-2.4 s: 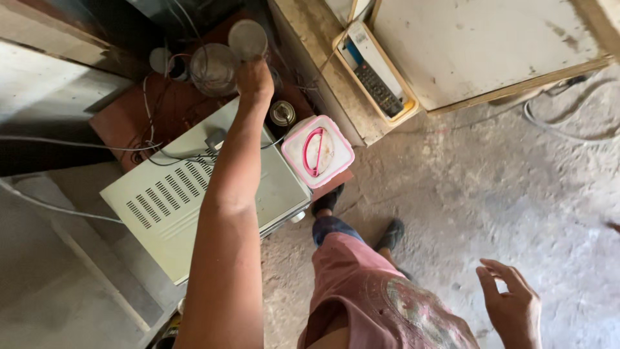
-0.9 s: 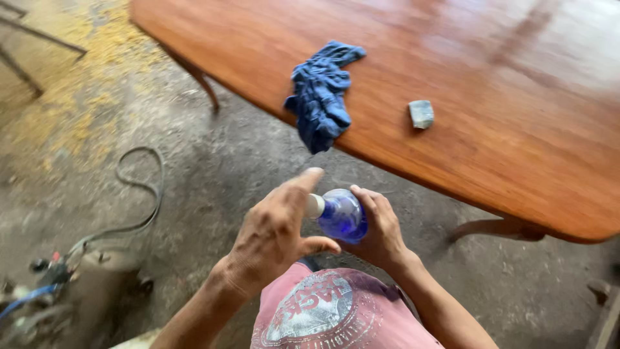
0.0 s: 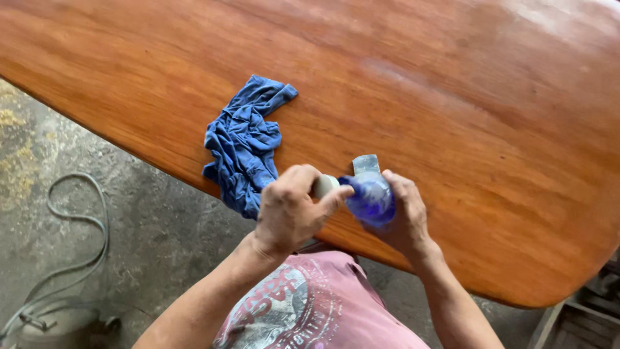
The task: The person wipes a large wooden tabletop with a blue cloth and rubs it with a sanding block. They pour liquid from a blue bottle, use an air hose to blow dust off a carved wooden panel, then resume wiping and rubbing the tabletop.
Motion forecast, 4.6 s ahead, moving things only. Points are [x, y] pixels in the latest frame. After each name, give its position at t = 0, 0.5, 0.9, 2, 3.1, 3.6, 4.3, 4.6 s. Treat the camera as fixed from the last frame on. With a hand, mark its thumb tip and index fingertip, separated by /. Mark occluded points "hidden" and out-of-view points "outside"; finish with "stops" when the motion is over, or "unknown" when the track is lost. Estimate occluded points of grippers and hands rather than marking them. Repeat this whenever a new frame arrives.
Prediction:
blue bottle: [369, 199] [447, 110] [449, 101] [449, 93] [441, 95] [339, 197] outside outside
white bottle cap: [326, 187] [282, 198] [279, 202] [281, 208] [282, 209] [296, 190] outside outside
left hand: [348, 190]/[321, 185] [299, 197]/[281, 187] [295, 202]/[276, 192] [297, 205]/[279, 197] [293, 213]/[281, 191] [307, 193]/[288, 177] outside outside
right hand: [361, 212]/[390, 174] [435, 135]/[470, 92] [441, 127]/[466, 82] [444, 118]/[460, 72] [428, 116]/[458, 73] [346, 214]/[344, 167] outside/[191, 335] outside

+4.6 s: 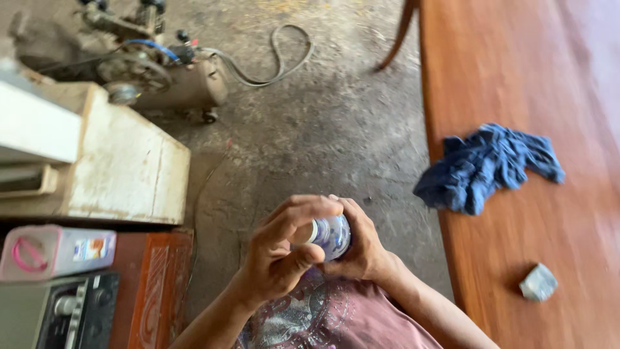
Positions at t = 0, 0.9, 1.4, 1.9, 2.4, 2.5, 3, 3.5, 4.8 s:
blue bottle: [330, 236] [216, 145] [104, 167] outside outside outside outside hidden hidden
white bottle cap: [306, 232] [135, 196] [73, 183] outside hidden hidden hidden outside hidden
left hand: [324, 260]/[333, 202] [176, 164]/[149, 130] [66, 177]/[58, 184] outside outside outside outside outside [214, 64]/[198, 65]
right hand: [318, 261]/[332, 198] [227, 166]/[197, 117] [128, 184]/[79, 141] [45, 195]/[8, 159] [144, 165]/[137, 137] [148, 165]/[140, 138] [165, 170]/[164, 147] [225, 146]/[230, 137] [332, 143]/[338, 148]

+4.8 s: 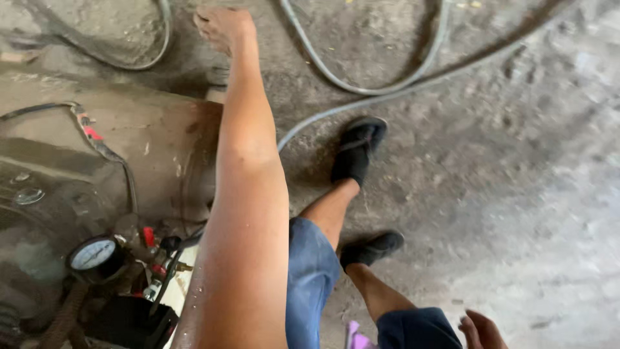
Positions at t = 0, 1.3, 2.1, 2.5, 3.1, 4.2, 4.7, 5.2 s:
gray air hose with nozzle: [387, 94] [406, 104] [424, 53] [445, 58] [468, 33] [470, 83] [414, 13] [493, 11]
left hand: outside [309, 267]/[304, 245] [187, 201]/[184, 194] [193, 205]/[185, 188] [281, 276]/[279, 251] [477, 315]/[496, 289] outside unknown
right hand: [466, 312]/[471, 309] outside [381, 258]/[385, 255] [494, 144]/[492, 133] outside/[456, 348] outside outside unknown

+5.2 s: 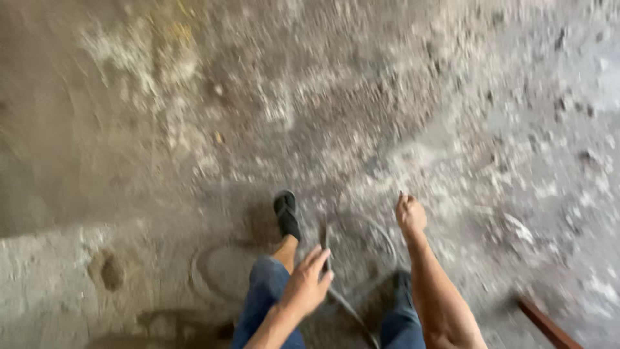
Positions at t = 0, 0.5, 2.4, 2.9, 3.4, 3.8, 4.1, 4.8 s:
gray air hose with nozzle: [334, 286] [363, 230] hidden outside outside [97, 193] [140, 247] [372, 203]
left hand: [331, 276]/[327, 251] [261, 152]/[265, 136] [28, 36]/[33, 26] outside outside [97, 27]/[106, 35] [149, 71]/[157, 76] [307, 113]/[305, 108]
right hand: [400, 185]/[401, 193] [338, 172]/[344, 195] outside outside outside [132, 108]/[117, 108] [171, 148]/[162, 154] [544, 316]/[496, 313]

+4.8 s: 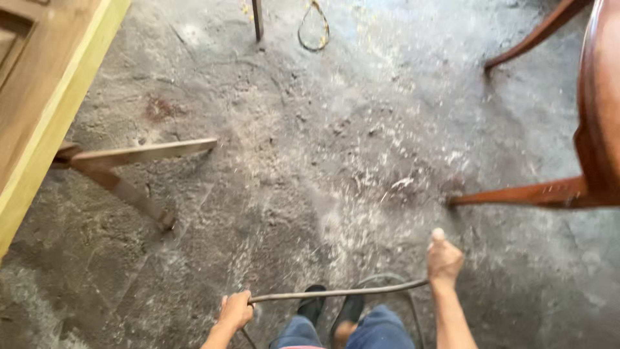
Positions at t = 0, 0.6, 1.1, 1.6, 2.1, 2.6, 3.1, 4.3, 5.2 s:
gray air hose with nozzle: [339, 292] [408, 135] [369, 115] [318, 113] [275, 113] [278, 126] [278, 111] outside outside
left hand: [258, 306]/[254, 305] [402, 112]/[389, 116] [425, 94]/[416, 101] [360, 104]/[354, 110] [311, 92]/[309, 94] [326, 113]/[321, 118] [324, 104]/[322, 108] outside outside
right hand: [436, 230]/[432, 248] [464, 118]/[476, 132] [457, 77]/[471, 76] [358, 47]/[362, 52] [241, 32]/[249, 38] [267, 85]/[274, 89] [250, 37]/[264, 46] outside outside

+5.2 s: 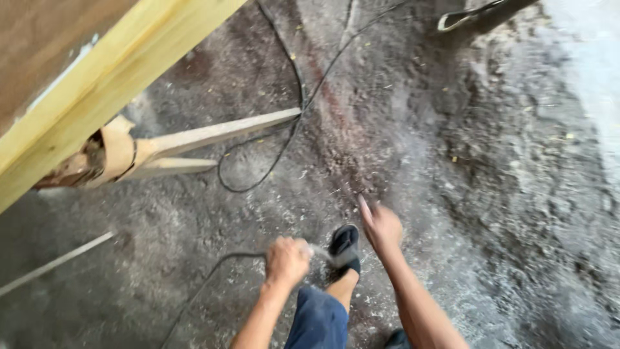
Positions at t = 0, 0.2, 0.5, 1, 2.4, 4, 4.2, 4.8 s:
gray air hose with nozzle: [242, 255] [298, 273] [372, 266] [566, 328] [313, 204] [215, 252] [180, 339] outside
left hand: [309, 251]/[304, 251] [366, 287]/[359, 284] [437, 280]/[426, 276] [580, 329]/[557, 319] [296, 208]/[288, 207] [293, 240]/[290, 248] [261, 348]/[259, 344] outside
right hand: [359, 197]/[372, 214] [482, 302]/[489, 323] [558, 203]/[576, 203] outside [340, 57]/[346, 75] [319, 56]/[338, 53] [324, 179]/[353, 195] [240, 273]/[254, 280]

